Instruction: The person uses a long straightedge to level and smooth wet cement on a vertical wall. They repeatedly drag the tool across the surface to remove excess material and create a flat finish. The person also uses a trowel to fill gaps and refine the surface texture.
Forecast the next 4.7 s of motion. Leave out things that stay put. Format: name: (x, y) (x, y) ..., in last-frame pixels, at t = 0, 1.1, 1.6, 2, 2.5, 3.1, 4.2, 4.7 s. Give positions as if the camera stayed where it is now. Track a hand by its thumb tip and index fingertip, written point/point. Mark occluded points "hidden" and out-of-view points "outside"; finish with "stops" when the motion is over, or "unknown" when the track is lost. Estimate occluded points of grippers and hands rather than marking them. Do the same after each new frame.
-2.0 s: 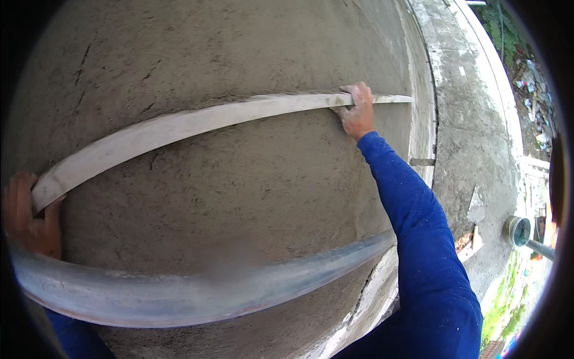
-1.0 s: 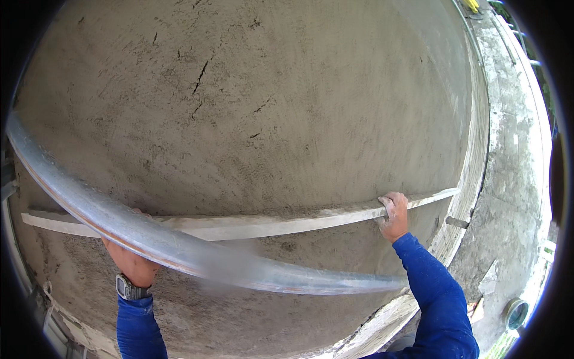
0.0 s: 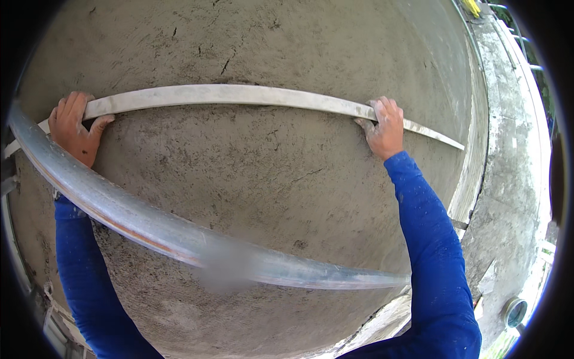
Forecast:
long aluminum straightedge: (220, 93) (222, 168) (197, 179) (151, 202) (83, 171) (70, 161) (77, 93) (78, 130)
left hand: (112, 120)/(87, 102) (130, 178)/(110, 148) (122, 201)/(99, 181) (94, 220)/(70, 206) (55, 203)/(37, 196) (46, 198)/(31, 194) (36, 200)/(23, 200) (52, 190)/(38, 195)
right hand: (360, 122)/(370, 109) (369, 192)/(372, 176) (387, 198)/(389, 183) (368, 196)/(364, 176) (318, 118)/(317, 97) (302, 83)/(297, 61) (186, 7)/outside outside

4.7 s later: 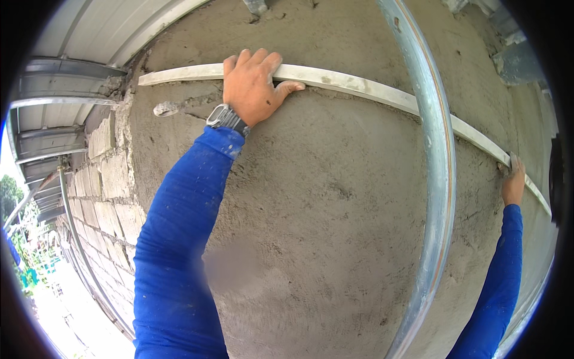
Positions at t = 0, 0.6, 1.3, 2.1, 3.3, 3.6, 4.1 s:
long aluminum straightedge: (359, 87) (344, 78) (333, 56) (355, 50) (394, 146) (380, 93) (388, 160)
left hand: (300, 83)/(272, 58) (285, 80)/(256, 61) (266, 57)/(244, 41) (266, 45)/(247, 29) (360, 135)/(343, 106) (336, 76)/(322, 49) (377, 162)/(371, 138)
right hand: (507, 162)/(515, 151) (502, 137)/(509, 124) (493, 129)/(502, 117) (493, 142)/(501, 129) (498, 235)/(507, 226) (494, 218)/(502, 207) (493, 258)/(499, 248)

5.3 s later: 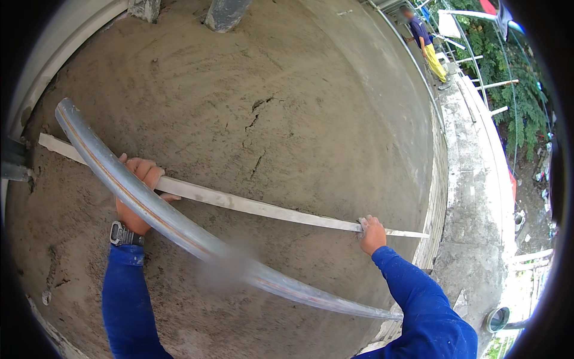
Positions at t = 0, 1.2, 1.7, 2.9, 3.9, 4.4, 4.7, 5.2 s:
long aluminum straightedge: (224, 200) (453, 176) (489, 146) (287, 309) hidden hidden hidden (281, 317)
pointed trowel with wooden handle: (461, 304) (461, 304) (461, 304) (461, 304) (461, 304) (459, 310) (467, 297) (478, 306)
left hand: (179, 198)/(158, 173) (277, 344)/(271, 335) outside (338, 312)/(321, 292) unknown
right hand: (359, 234)/(360, 223) (428, 246)/(434, 236) (447, 262)/(455, 254) (401, 334)/(405, 318) (448, 344)/(452, 343) (445, 338)/(449, 338) (464, 321)/(469, 318) (463, 337)/(465, 337)

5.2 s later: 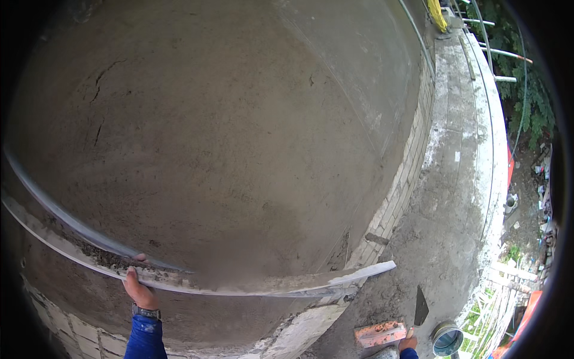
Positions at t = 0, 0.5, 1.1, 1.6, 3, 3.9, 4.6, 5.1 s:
long aluminum straightedge: (112, 265) (91, 233) (109, 248) (114, 287) (106, 246) (106, 250) (102, 250) (103, 264)
pointed trowel with wooden handle: (421, 311) (422, 236) (239, 12) (197, 11) outside (196, 21) (196, 36) (228, 72)
left hand: (120, 261)/(130, 248) (155, 263)/(153, 250) (161, 263)/(157, 254) (167, 283)/(159, 267) (162, 268)/(157, 256) (153, 266)/(154, 257) stops
right hand: (393, 339)/(396, 339) (412, 302)/(420, 296) outside outside outside outside outside (197, 30)/(194, 18)

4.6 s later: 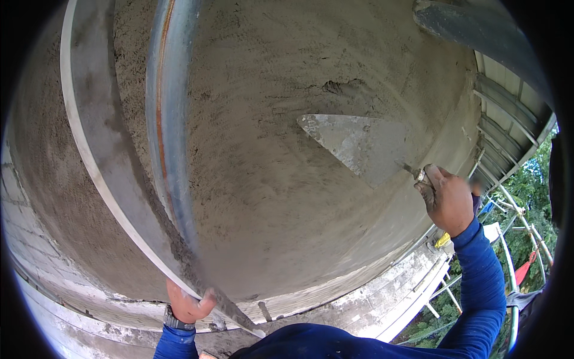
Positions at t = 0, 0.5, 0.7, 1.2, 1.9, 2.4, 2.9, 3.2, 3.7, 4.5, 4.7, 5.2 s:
long aluminum straightedge: (126, 188) (118, 208) (124, 197) (114, 197) (99, 205) (100, 210) (99, 202) (100, 205) (103, 197) (112, 242) (116, 245) (129, 262)
pointed trowel with wooden handle: (366, 148) (340, 182) (357, 186) (281, 232) (298, 288) (332, 245) (344, 116) (366, 109) (342, 227) (309, 302) (309, 308) (317, 322)
left hand: (214, 289)/(198, 267) (213, 293)/(202, 271) (216, 292)/(205, 269) (218, 292)/(204, 269) (211, 293)/(189, 266) (212, 289)/(192, 268) (212, 289)/(195, 270) (211, 290)/(195, 270) (210, 289)/(194, 267) (186, 286)/(169, 266) (174, 286)/(163, 272) (169, 289)/(160, 276)
right hand: (423, 189)/(430, 178) (392, 212)/(399, 204) (403, 220)/(410, 213) (323, 261)/(331, 255) (326, 307)/(331, 305) (378, 263)/(384, 257) (410, 148)/(410, 136) (427, 144)/(426, 133) (379, 262)/(384, 256) (329, 315)/(329, 311) (333, 318)/(333, 313) (336, 323)/(337, 318)

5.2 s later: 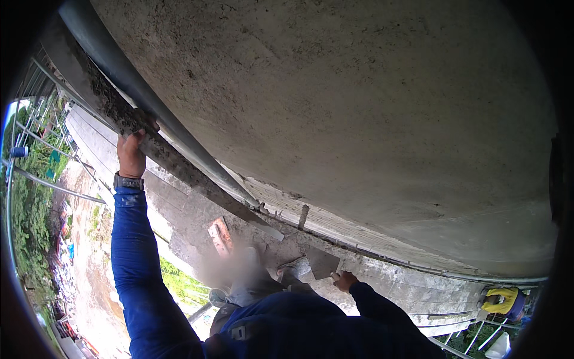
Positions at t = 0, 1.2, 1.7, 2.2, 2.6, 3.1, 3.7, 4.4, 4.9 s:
long aluminum straightedge: (112, 103) hidden hidden (159, 169) (88, 147) (103, 0) outside outside hidden
pointed trowel with wooden handle: (323, 264) (266, 258) (263, 256) (265, 256) (265, 256) hidden hidden hidden hidden
right hand: (331, 282)/(339, 278) (274, 271)/(280, 269) (270, 270)/(272, 269) (285, 278)/(287, 278) (307, 253)/(310, 251) (290, 235)/(290, 221) (290, 257)/(300, 230) (353, 223)/(376, 206) (446, 246)/(470, 233)

